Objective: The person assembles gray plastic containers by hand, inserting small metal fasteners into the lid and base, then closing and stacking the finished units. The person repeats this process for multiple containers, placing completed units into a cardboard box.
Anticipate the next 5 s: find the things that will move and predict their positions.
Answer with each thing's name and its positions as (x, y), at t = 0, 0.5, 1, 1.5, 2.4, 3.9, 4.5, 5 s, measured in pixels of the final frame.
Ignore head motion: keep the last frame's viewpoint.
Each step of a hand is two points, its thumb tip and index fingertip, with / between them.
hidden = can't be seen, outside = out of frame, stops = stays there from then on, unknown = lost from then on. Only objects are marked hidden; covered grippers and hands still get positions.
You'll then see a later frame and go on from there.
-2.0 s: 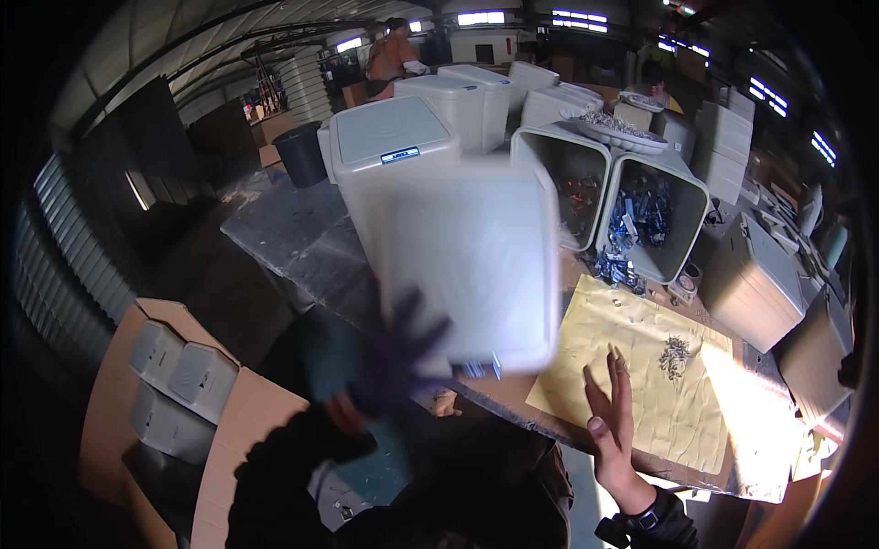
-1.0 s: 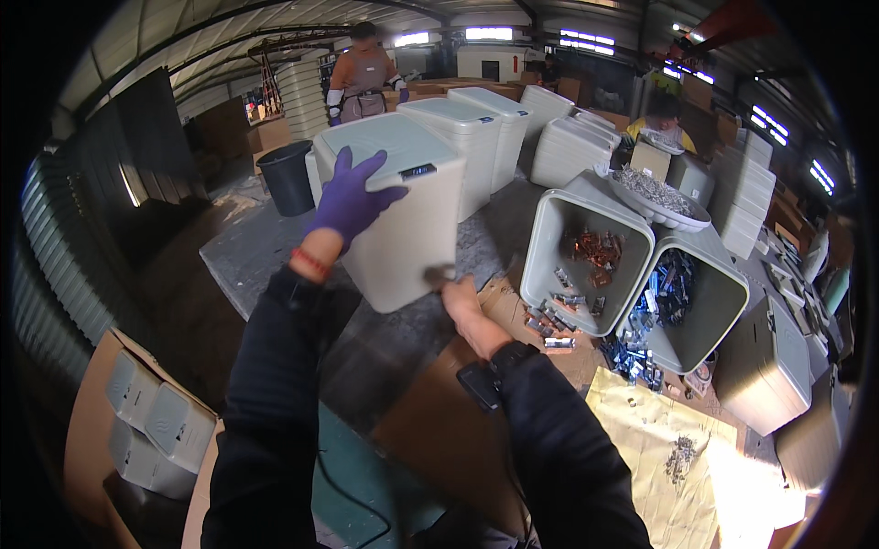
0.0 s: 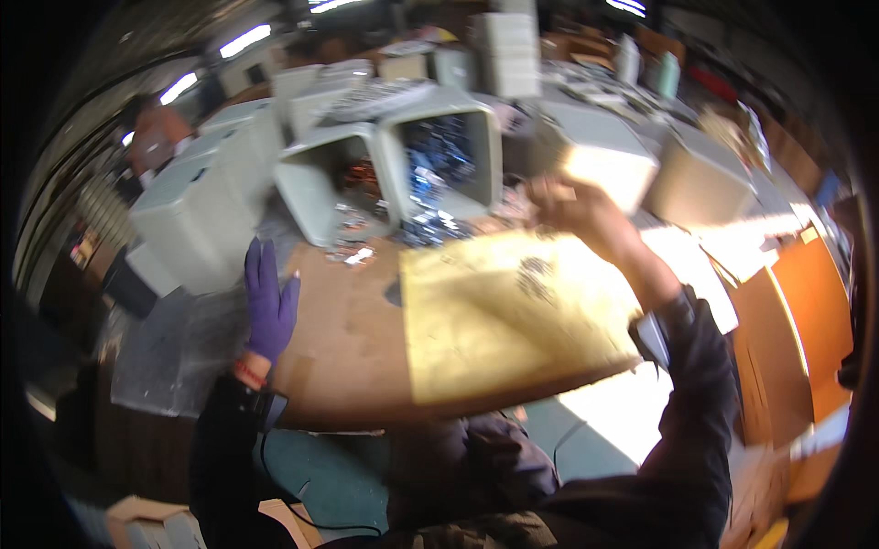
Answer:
large stack of gray lids: (593, 158) (593, 158) (584, 164) (628, 217) (641, 246) hidden hidden hidden
left hand: (294, 278)/(269, 244) (485, 321)/(492, 302) (503, 169)/(525, 153) (569, 201)/(574, 200) (362, 239)/(381, 220) outside (199, 548)/(202, 539) outside/(188, 546)
right hand: (547, 205)/(529, 187) (673, 226)/(659, 219) (633, 203)/(633, 206) (674, 284)/(670, 252) (696, 298)/(697, 283) (209, 501)/(197, 496) (183, 486)/(198, 489) (171, 502)/(185, 498)

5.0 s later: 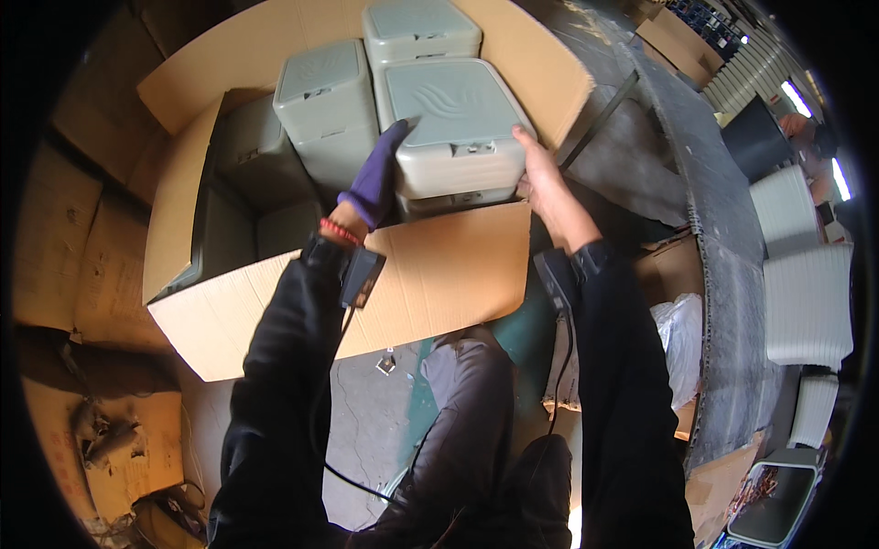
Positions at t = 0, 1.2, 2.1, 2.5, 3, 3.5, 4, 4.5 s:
small stack of gray lids: hidden hidden (445, 158) (445, 158) (439, 155) (448, 97) hidden hidden

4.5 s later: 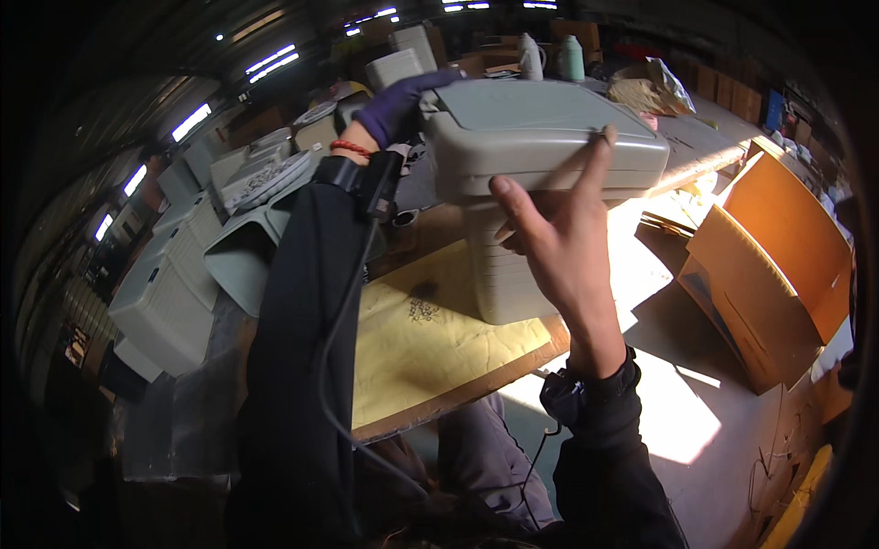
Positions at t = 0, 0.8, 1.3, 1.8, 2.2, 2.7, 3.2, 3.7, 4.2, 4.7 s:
small stack of gray lids: (543, 144) (553, 139) (553, 156) (542, 123) stops
gray hinged lid with frame: hidden hidden (554, 110) (576, 53) (338, 407) (332, 358) (324, 342) (317, 345) stops
small metal spring: hidden hidden hidden hidden hidden (443, 296) (309, 378) (312, 384) stops
left hand: (449, 71)/(469, 78) (450, 155)/(452, 120) (511, 275)/(494, 230) (408, 260)/(388, 219) (279, 346)/(287, 311) (293, 354)/(293, 350) (291, 362)/(295, 362) (289, 360)/(294, 372) stops
right hand: (496, 177)/(607, 137) (652, 119)/(641, 113) (642, 113)/(633, 118) (637, 85)/(631, 70) (360, 315)/(338, 301) (432, 312)/(438, 304) (311, 380)/(307, 374) (315, 382)/(315, 378) stops

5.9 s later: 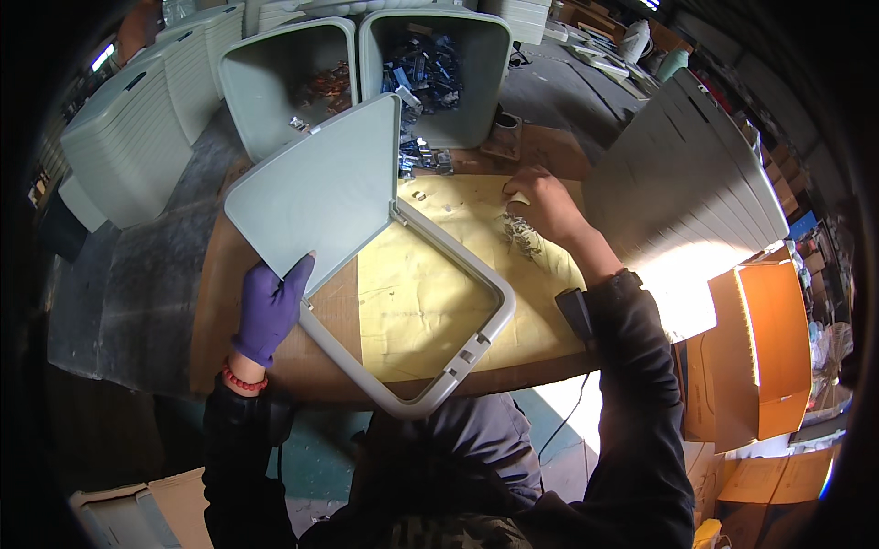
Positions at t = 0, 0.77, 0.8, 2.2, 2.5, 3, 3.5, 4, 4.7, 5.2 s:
gray hinged lid with frame: (360, 250) (367, 253) (367, 255) (369, 253) (369, 250) (369, 253) (356, 252) (308, 240) (301, 244) (291, 246)
small metal spring: (508, 199) (460, 201) (448, 199) (404, 206) (403, 203) hidden hidden hidden hidden hidden
shiny blue button: hidden hidden hidden hidden hidden hidden hidden (424, 157) (396, 241) (366, 347)
left hand: (306, 263)/(307, 260) (317, 261)/(316, 259) (318, 261)/(317, 259) (322, 261)/(320, 256) (324, 259)/(320, 258) (318, 259)/(314, 252) (309, 258)/(311, 256) (260, 237)/(256, 233) (433, 391)/(366, 308) (388, 385)/(348, 330)
right hand: (513, 204)/(510, 197) (469, 203)/(464, 198) (456, 202)/(453, 197) (422, 208)/(420, 206) (420, 217)/(414, 213) (456, 170)/(466, 142) (498, 232)/(493, 214) (425, 155)/(442, 146) (373, 344)/(368, 337) (381, 352)/(364, 323)

